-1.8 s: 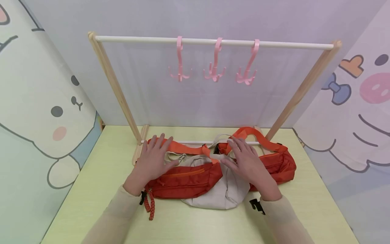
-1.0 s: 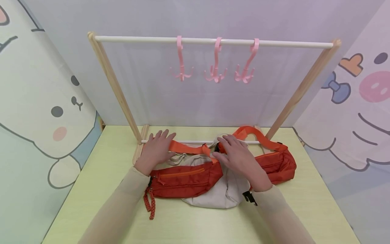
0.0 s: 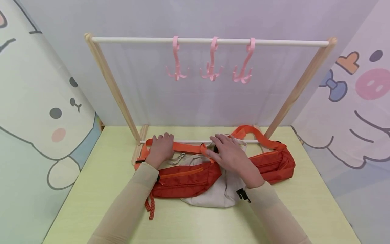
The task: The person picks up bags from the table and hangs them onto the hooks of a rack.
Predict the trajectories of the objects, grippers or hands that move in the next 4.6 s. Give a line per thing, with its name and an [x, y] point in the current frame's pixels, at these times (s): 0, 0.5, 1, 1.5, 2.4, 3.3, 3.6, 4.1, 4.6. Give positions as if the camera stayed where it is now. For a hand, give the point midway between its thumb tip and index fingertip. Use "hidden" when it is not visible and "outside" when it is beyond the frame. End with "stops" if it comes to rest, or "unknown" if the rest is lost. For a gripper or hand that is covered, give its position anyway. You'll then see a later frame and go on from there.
red waist bag with orange strap: [185, 181] [184, 181] [185, 181] [185, 182] [183, 184] [184, 181] [185, 177] [183, 165] [179, 154]
left hand: [171, 145] [170, 145] [166, 140] [165, 131] [167, 123] [167, 114] [163, 112] [156, 101] [149, 77]
right hand: [208, 146] [208, 145] [205, 142] [197, 135] [190, 131] [201, 121] [199, 121] [200, 110] [197, 91]

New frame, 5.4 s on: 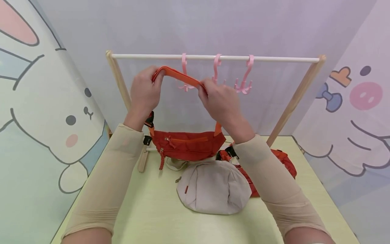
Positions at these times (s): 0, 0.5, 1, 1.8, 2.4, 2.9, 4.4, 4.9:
left hand: [163, 70] [167, 69] [169, 74] [167, 86] [164, 96] [164, 101] [173, 122] [188, 138]
right hand: [200, 87] [200, 88] [199, 90] [198, 94] [198, 101] [195, 105] [215, 126] [219, 141]

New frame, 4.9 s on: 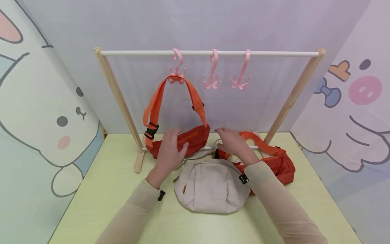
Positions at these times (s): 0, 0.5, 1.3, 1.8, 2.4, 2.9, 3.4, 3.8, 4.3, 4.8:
left hand: [184, 138] [190, 147] [193, 151] [200, 153] [209, 151] [207, 154] [202, 151] [198, 147] [192, 137] [193, 125]
right hand: [217, 139] [217, 145] [217, 148] [215, 150] [211, 151] [209, 151] [214, 144] [221, 139] [225, 134] [213, 129]

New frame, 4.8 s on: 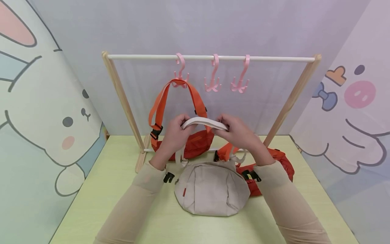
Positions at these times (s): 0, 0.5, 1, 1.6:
beige waist bag: [212, 188] [211, 190] [207, 185] [200, 170]
left hand: [195, 126] [192, 115] [195, 102] [194, 83]
right hand: [214, 130] [217, 114] [219, 101] [221, 82]

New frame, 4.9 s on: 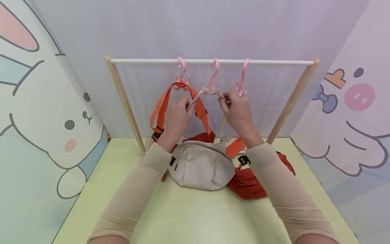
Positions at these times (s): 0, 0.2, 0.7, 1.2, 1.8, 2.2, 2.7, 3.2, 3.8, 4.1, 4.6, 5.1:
left hand: [192, 107] [192, 110] [194, 115] [194, 116] [191, 116] [190, 119] [189, 123] [188, 130] [191, 137] [196, 144] [203, 152] [207, 157]
right hand: [221, 98] [220, 101] [219, 106] [220, 107] [222, 110] [224, 113] [230, 118] [238, 122] [245, 127] [247, 129] [251, 130] [251, 132]

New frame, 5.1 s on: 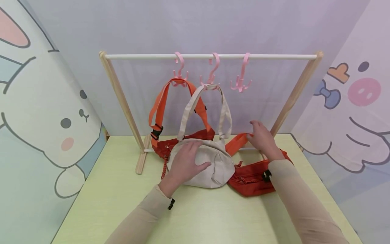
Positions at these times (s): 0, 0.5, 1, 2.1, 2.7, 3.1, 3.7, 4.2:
red waist bag with orange strap: [258, 176] [258, 176] [258, 176] [257, 175] [258, 176] [261, 177] [267, 176] [274, 172]
left hand: [207, 155] [209, 159] [213, 163] stops
right hand: [251, 129] [250, 132] [251, 136] [251, 136] [255, 131] [265, 126] [284, 119] [297, 115]

